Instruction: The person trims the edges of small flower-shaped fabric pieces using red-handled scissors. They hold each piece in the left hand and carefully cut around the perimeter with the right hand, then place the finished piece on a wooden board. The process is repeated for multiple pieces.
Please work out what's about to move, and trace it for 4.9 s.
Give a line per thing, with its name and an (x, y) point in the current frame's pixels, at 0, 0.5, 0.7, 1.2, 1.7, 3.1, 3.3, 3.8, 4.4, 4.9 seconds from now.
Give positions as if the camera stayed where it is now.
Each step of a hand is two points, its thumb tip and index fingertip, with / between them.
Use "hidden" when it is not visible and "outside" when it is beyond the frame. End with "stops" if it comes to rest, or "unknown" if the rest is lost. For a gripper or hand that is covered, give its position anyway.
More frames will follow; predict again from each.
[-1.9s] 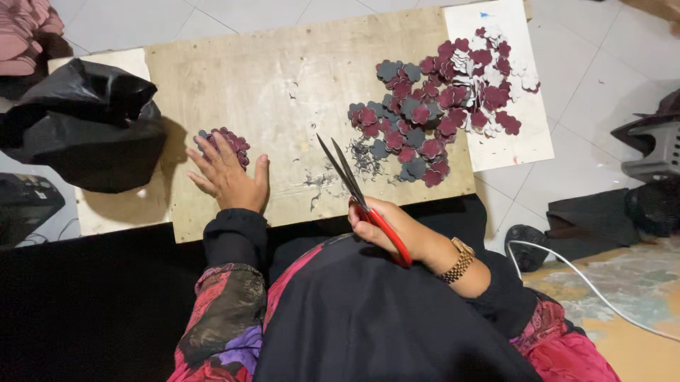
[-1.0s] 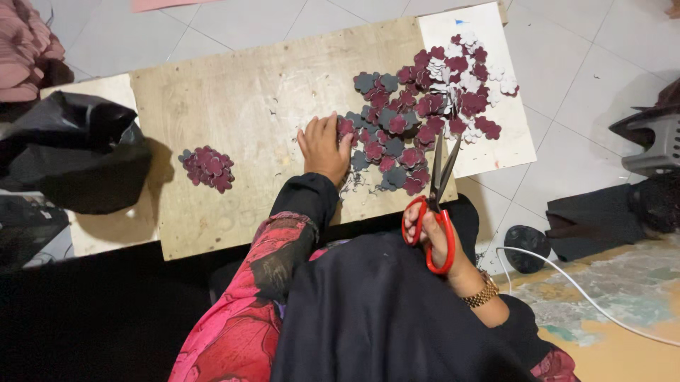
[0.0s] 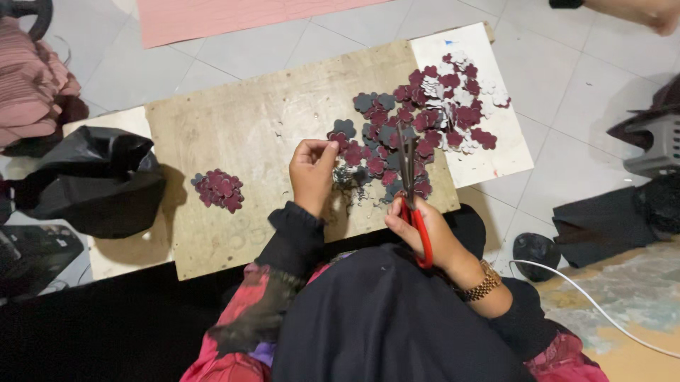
red-handled scissors: (409, 198) (411, 130) (408, 134) (407, 143) (421, 135) (359, 215) (350, 222) (347, 219) (346, 214) (345, 210)
maroon flower-shaped fabric piece: (331, 150) (339, 167) (339, 169) (349, 178) (332, 173) (314, 183) (308, 181) (314, 177) (320, 176) (319, 175)
left hand: (337, 136)/(333, 136) (331, 171)/(326, 161) (332, 172)/(329, 160) (341, 183)/(339, 174) (324, 177)/(319, 172) (308, 190)/(305, 183) (302, 190)/(289, 186) (315, 192)/(313, 175) stops
right hand: (387, 220)/(394, 216) (360, 160)/(378, 153) (361, 158)/(377, 154) (364, 161)/(376, 161) (380, 150)/(391, 152) (337, 246)/(339, 221) (334, 258)/(330, 228) (328, 256)/(330, 224) (335, 246)/(335, 226) (344, 233)/(342, 236)

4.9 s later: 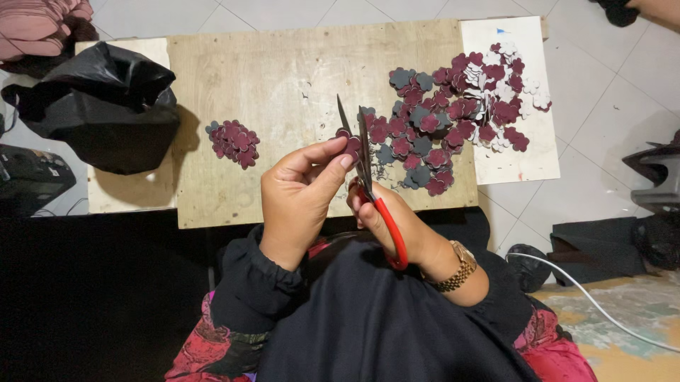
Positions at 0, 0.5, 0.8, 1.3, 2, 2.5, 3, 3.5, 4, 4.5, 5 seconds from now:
maroon flower-shaped fabric piece: (348, 144) (345, 147) (338, 150) (334, 153) (350, 172) (350, 175) (350, 172) (345, 169) (339, 172) (337, 167) (326, 162)
left hand: (345, 161)/(345, 141) (342, 162)/(344, 144) (336, 164)/(334, 148) (332, 162)/(318, 141) (347, 175)/(344, 170) (350, 176)/(346, 185) (350, 176)/(349, 183) (343, 172)/(341, 164) (335, 169)/(334, 159) (334, 173)/(332, 158) (327, 162)/(327, 155)
right hand: (366, 209)/(358, 213) (371, 208)/(363, 214) (369, 210)/(365, 220) (369, 211)/(367, 221) (382, 219)/(350, 215) (376, 215)/(357, 220) (373, 209)/(362, 217) (369, 213)/(362, 217) (366, 212)/(363, 220) (366, 209)/(365, 217) (363, 207)/(369, 218)

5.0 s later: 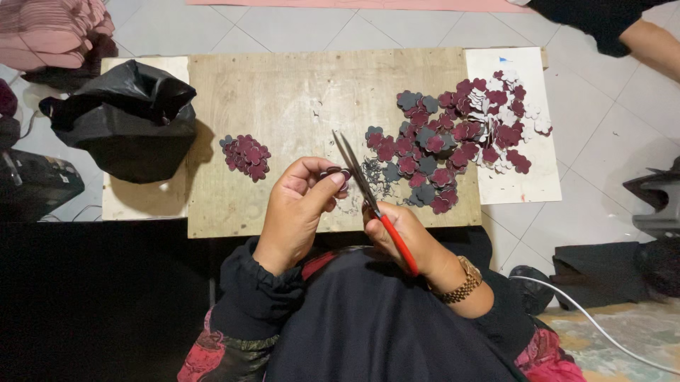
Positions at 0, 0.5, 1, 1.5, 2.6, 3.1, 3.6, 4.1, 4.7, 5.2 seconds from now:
red-handled scissors: (371, 202) (372, 208) (374, 201) (373, 200) (372, 198) (367, 207) (368, 206) (368, 205) (365, 208) (367, 215)
maroon flower-shaped fabric piece: (336, 177) (343, 178) (351, 176) (350, 175) (339, 171) (340, 174) (343, 174) (342, 174) (336, 178) (348, 189)
left hand: (336, 178)/(337, 171) (346, 179)/(342, 171) (352, 176)/(347, 172) (352, 175)/(348, 173) (340, 174)/(335, 162) (338, 177)/(335, 170) (342, 179)/(337, 172) (341, 178)/(338, 170) (336, 183)/(326, 165) (342, 193)/(334, 186)
right hand: (369, 222)/(374, 233) (377, 235)/(362, 231) (371, 230)/(362, 222) (374, 229)/(361, 223) (372, 220)/(368, 228) (369, 236)/(360, 228) (365, 236)/(361, 225) (371, 234)/(369, 231) (371, 238)/(369, 238) (375, 249)/(357, 232)

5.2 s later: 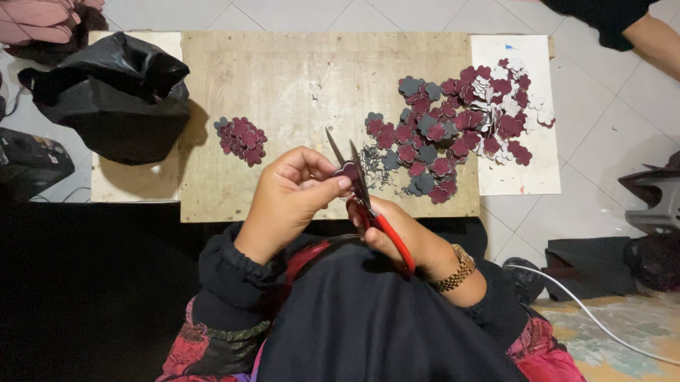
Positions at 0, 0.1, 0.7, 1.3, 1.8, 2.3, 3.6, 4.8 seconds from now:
left hand: (340, 180)/(332, 173) (343, 182)/(333, 173) (353, 180)/(350, 176) (351, 182)/(350, 179) (353, 183)/(353, 185) (351, 181)/(352, 181) (346, 181)/(342, 178) (348, 178)/(345, 175)
right hand: (373, 238)/(354, 220) (371, 238)/(353, 225) (379, 228)/(351, 216) (377, 226)/(343, 203) (374, 222)/(356, 214) (374, 221)/(361, 217) (363, 234)/(349, 218) (369, 224)/(358, 222)

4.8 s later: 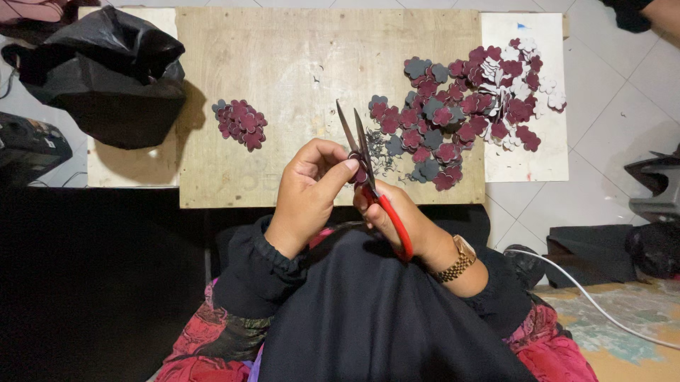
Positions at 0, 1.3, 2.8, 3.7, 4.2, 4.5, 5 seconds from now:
maroon flower-shaped fabric piece: (357, 169) (350, 168) (334, 149) (335, 151) (336, 151) (342, 161) (349, 162)
left hand: (351, 164)/(347, 161) (345, 161)/(345, 156) (332, 155)/(327, 142) (336, 157)/(326, 147) (331, 159)/(317, 132) (337, 168)/(323, 138) (345, 171)/(337, 155)

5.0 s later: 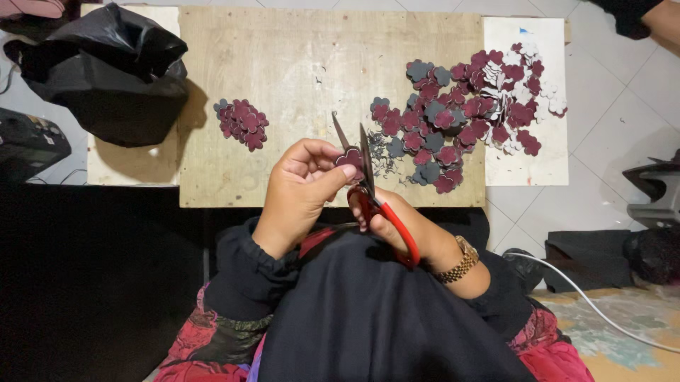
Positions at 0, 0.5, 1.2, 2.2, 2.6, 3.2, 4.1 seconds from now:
red-handled scissors: (370, 194) (374, 191) (376, 188) (381, 185) (378, 185) (376, 184) (372, 188)
maroon flower-shaped fabric piece: (351, 163) (357, 167) (359, 165) (366, 163) (358, 160) (351, 156) (337, 150)
left hand: (347, 172)/(338, 157) (351, 168)/(350, 164) (359, 168)/(355, 172) (364, 167)/(361, 169) (355, 163)/(354, 162) (348, 158)/(346, 156) (332, 152)/(336, 137)
right hand: (378, 222)/(357, 214) (383, 218)/(351, 204) (378, 216)/(360, 205) (385, 214)/(367, 209) (382, 213)/(370, 212) (375, 205)/(371, 213) (365, 216)/(357, 209)

